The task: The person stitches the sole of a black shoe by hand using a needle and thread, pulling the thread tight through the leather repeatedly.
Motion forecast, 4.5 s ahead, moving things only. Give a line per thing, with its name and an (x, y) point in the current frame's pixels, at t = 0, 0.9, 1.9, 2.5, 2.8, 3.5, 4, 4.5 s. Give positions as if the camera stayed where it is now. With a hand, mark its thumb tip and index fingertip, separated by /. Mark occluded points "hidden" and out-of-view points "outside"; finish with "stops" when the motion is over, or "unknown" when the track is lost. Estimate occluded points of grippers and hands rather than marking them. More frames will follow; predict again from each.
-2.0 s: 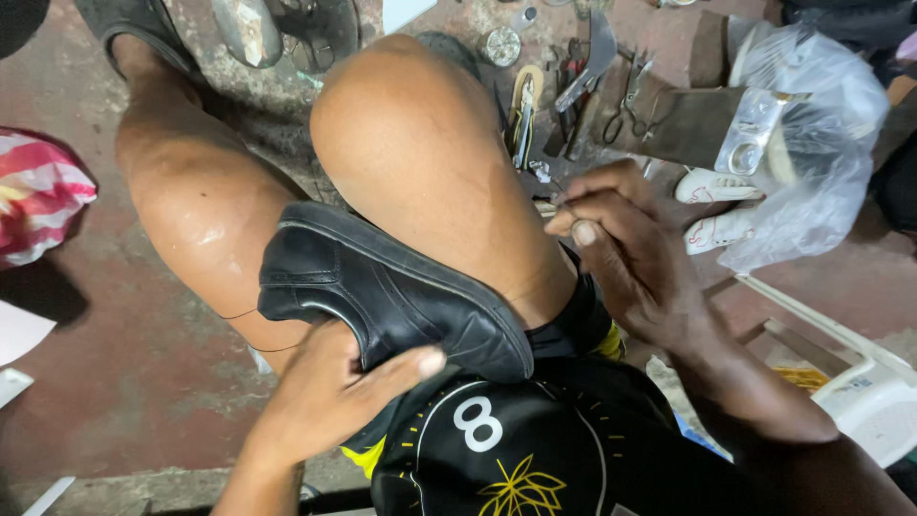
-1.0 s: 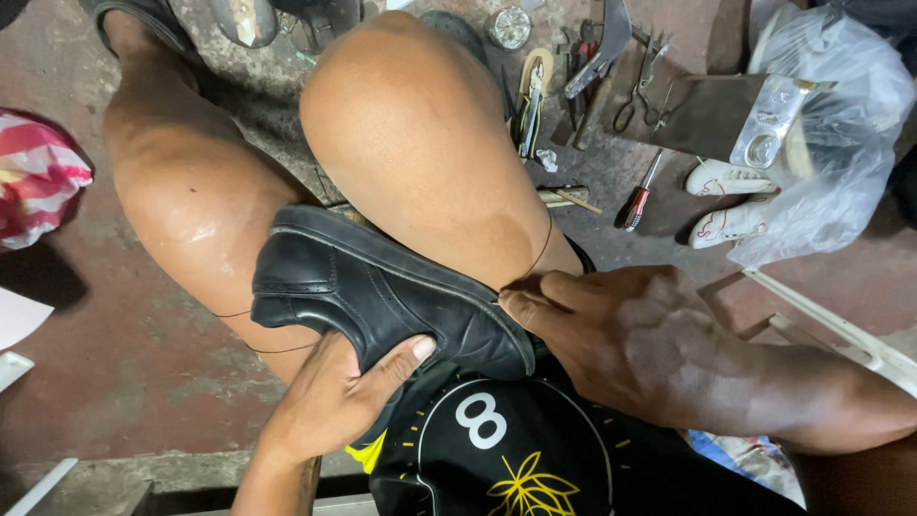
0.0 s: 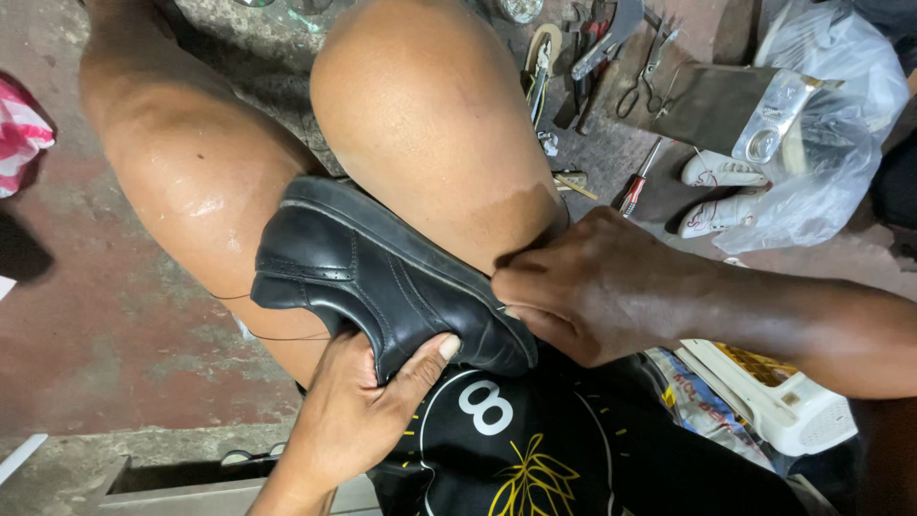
black leather shoe: (394, 284) (427, 281) (395, 312) (391, 285) (390, 263) (394, 267) (376, 261) (364, 245)
wooden-handled stitching awl: (516, 311) (575, 282) (509, 318) (511, 317) (512, 295) (616, 236) (609, 277) hidden
black thread: (272, 337) (257, 299) (225, 329) (217, 277) (218, 259) (536, 264) (560, 284) (514, 274)
left hand: (450, 344)/(446, 329) (335, 360)/(313, 348) (397, 324)/(400, 285) (403, 298)/(394, 246) (404, 299)/(402, 260) (358, 302)/(355, 309) (543, 305)/(536, 275) (491, 297)/(492, 257)
right hand: (529, 309)/(538, 301) (555, 300)/(554, 291) (525, 329)/(518, 317) (519, 329)/(512, 312) (531, 313)/(515, 295) (567, 252)/(634, 239) (565, 303)/(625, 274) (529, 320)/(525, 254)

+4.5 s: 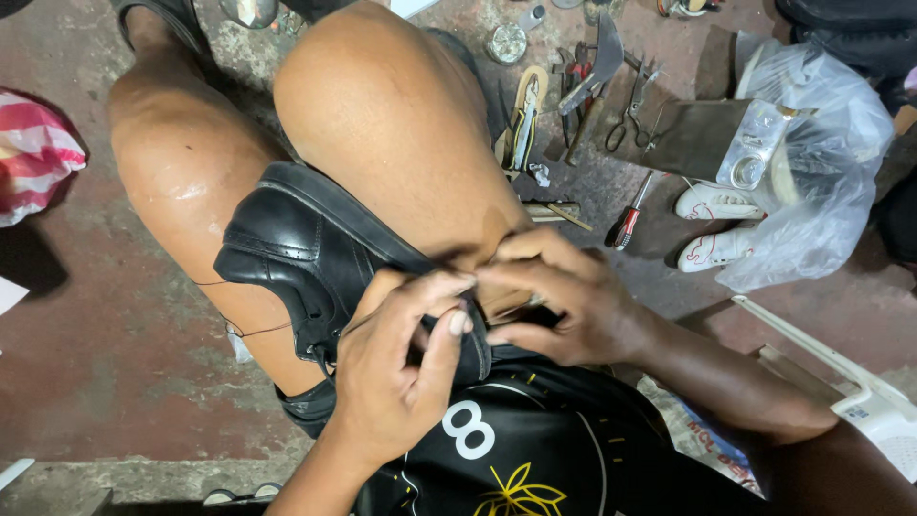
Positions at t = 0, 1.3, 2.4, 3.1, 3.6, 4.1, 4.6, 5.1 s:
black leather shoe: (337, 265) (336, 272) (387, 281) (363, 297) (379, 289) (359, 292) (366, 291) (372, 294)
wooden-handled stitching awl: hidden hidden (522, 313) (505, 315) (513, 318) (487, 326) (544, 291) (485, 306)
black thread: (480, 294) (506, 262) (310, 343) (236, 320) (226, 306) (219, 318) (498, 315) (519, 257)
left hand: (456, 314)/(454, 276) (502, 338)/(450, 208) (284, 349)/(308, 340) (94, 353)/(80, 357) (346, 340)/(336, 339) (364, 348)/(360, 334) (357, 374)/(360, 334) (358, 348)/(364, 331)
right hand: (498, 339)/(492, 276) (587, 286)/(571, 249) (487, 352)/(496, 289) (457, 353)/(462, 292) (461, 350)/(467, 282) (482, 378)/(463, 285) (504, 309)/(520, 323) (448, 308)/(468, 324)

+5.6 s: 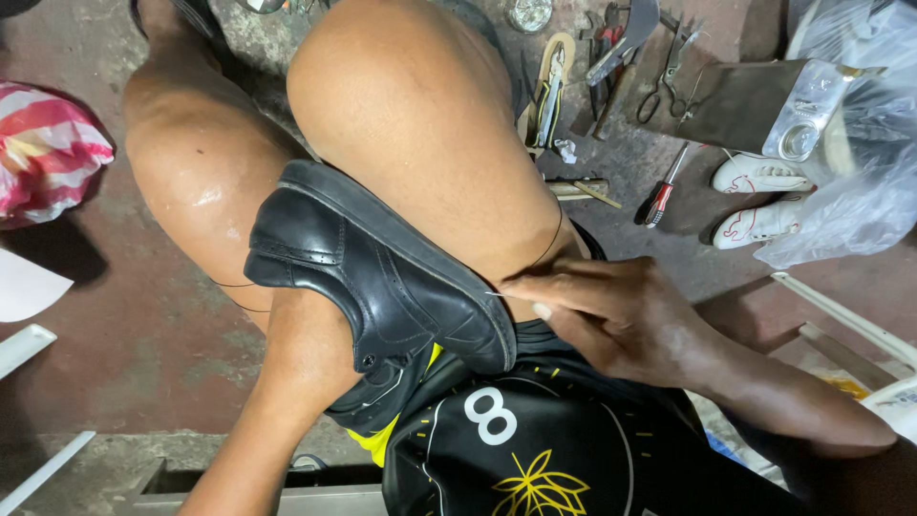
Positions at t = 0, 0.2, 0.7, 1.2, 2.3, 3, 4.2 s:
black leather shoe: (384, 272) (385, 271) (383, 272) (380, 263) (399, 273) (419, 271) (375, 280)
wooden-handled stitching awl: (509, 295) (502, 294) (499, 291) (502, 294) (541, 281) (558, 279) (486, 304)
black thread: (547, 247) (547, 247) (547, 247) (547, 247) (277, 316) (263, 295) (231, 293)
left hand: (391, 302)/(383, 252) (391, 299)/(383, 256) (391, 305)/(385, 269) (389, 300)/(387, 275) (260, 345)/(245, 321) (305, 345)/(285, 340) (394, 314)/(389, 273)
right hand: (547, 304)/(516, 282) (540, 309)/(505, 280) (554, 328)/(504, 291) (549, 304)/(511, 285) (520, 300)/(517, 291) (532, 292)/(525, 281) (504, 315)/(497, 301)

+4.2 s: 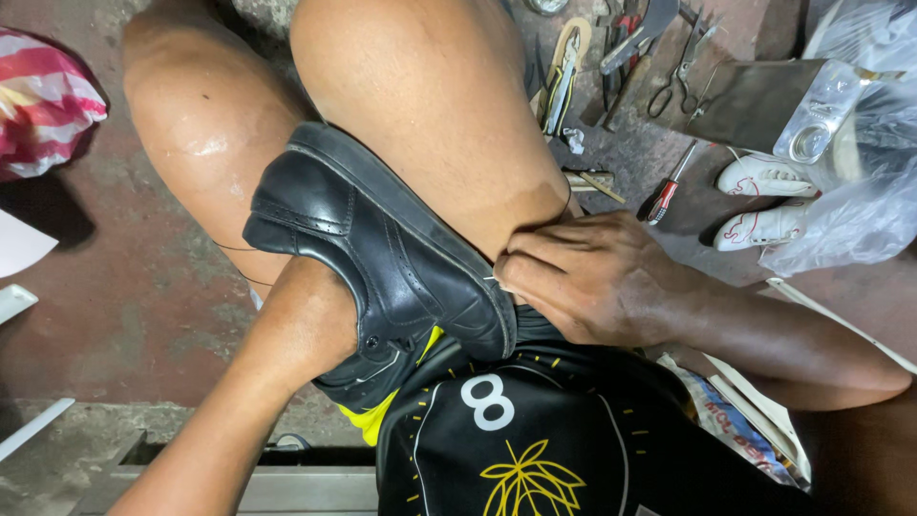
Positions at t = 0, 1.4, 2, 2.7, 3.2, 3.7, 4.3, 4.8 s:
black leather shoe: (384, 251) (395, 239) (370, 223) (339, 224) (363, 223) (352, 236) (382, 251) (390, 240)
wooden-handled stitching awl: (499, 278) (653, 195) (619, 243) (610, 259) (620, 205) (592, 237) (555, 278) (540, 281)
black thread: (236, 251) (542, 240) (571, 249) (532, 279) (531, 236) (538, 218) (508, 264) (339, 282)
left hand: (402, 286)/(398, 246) (363, 274)/(360, 269) (548, 274)/(549, 241) (477, 287)/(486, 214) (560, 329)/(508, 175) (550, 319)/(492, 177) (356, 294)/(354, 271) (290, 296)/(266, 339)
right hand: (516, 290)/(510, 274) (604, 220)/(678, 205) (578, 276)/(640, 237) (581, 292)/(583, 284) (594, 207)/(594, 177) (683, 228)/(670, 161) (526, 318)/(514, 234) (478, 306)/(493, 247)

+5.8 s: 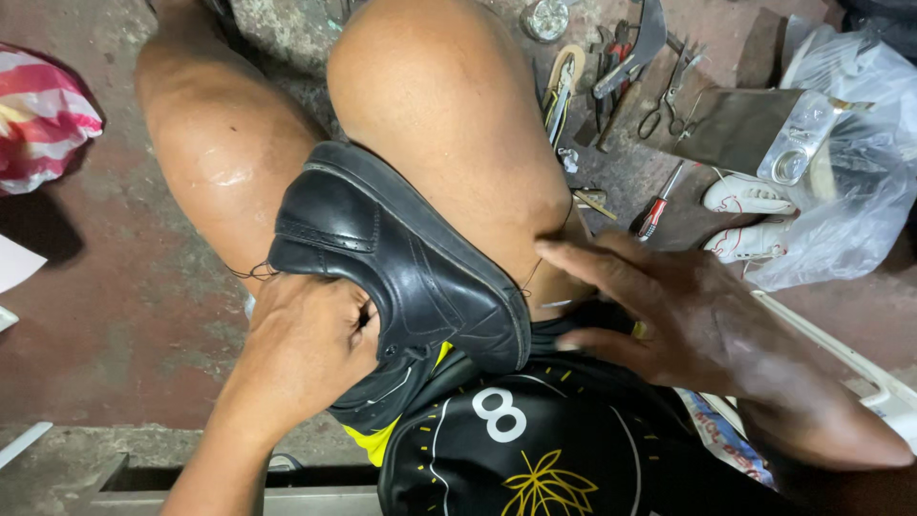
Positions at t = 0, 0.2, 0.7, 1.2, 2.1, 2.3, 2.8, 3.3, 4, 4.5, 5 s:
black leather shoe: (404, 261) (402, 253) (409, 255) (400, 265) (390, 268) (396, 271) (398, 270) (398, 267) (402, 265) (400, 260) (386, 296)
wooden-handled stitching awl: (587, 308) (522, 299) (540, 290) (563, 285) (506, 296) (516, 284) (524, 285) (514, 290) (514, 296) (503, 301) (541, 283)
black thread: (255, 271) (252, 262) (248, 272) (234, 266) (540, 218) (551, 218) (247, 263) (247, 263) (247, 263) (247, 263) (285, 308)
left hand: (373, 315)/(361, 319) (369, 314)/(345, 331) (344, 310)/(338, 291) (367, 310)/(358, 319) (388, 325)/(369, 328) (381, 313)/(367, 325) (404, 294)/(394, 282) (409, 296)/(397, 286) (411, 308)/(402, 281) (409, 312)/(404, 284) (108, 323)/(66, 316)
right hand: (560, 350)/(545, 240) (502, 357)/(500, 258) (491, 345)/(500, 252) (540, 308)/(546, 287) (456, 287)/(497, 297) (466, 288)/(499, 294) (572, 298)/(543, 273) (558, 314)/(517, 279) (557, 293)/(521, 286) (526, 298)/(523, 288) (477, 361)/(464, 311)

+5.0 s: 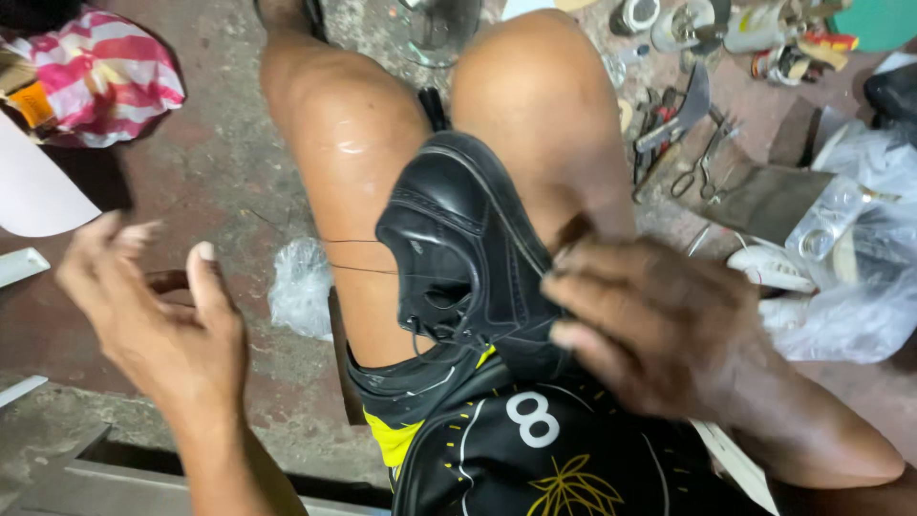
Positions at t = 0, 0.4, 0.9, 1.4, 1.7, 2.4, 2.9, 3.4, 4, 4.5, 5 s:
black leather shoe: (476, 255) (462, 259) (468, 249) (464, 232) (477, 252) (463, 244) (470, 245) (470, 239) (467, 216) (486, 224) (464, 246)
wooden-handled stitching awl: (594, 283) (625, 272) (625, 272) (625, 272) (569, 284) (559, 282) (568, 277) (669, 255) (631, 265) (636, 280) (642, 296)
black thread: (358, 268) (332, 262) (334, 246) (334, 242) (348, 234) (340, 225) (336, 233) (589, 266) (604, 267) (591, 294) (594, 302)
left hand: (206, 247)/(173, 233) (368, 316)/(377, 272) (360, 322)/(350, 317) (456, 273)/(447, 276) (483, 300)/(486, 281) (479, 292)/(473, 258) (471, 285)/(475, 279) (407, 285)/(416, 283) (587, 281)/(583, 263) (551, 294)/(564, 264) (531, 295)/(563, 269)
right hand: (549, 328)/(550, 274) (468, 379)/(421, 330) (491, 401)/(437, 357) (528, 364)/(517, 345) (595, 300)/(586, 278) (597, 303)/(577, 281) (579, 287)/(593, 268) (634, 264)/(700, 252) (611, 282)/(663, 263) (600, 313)/(604, 304) (610, 315)/(612, 312)

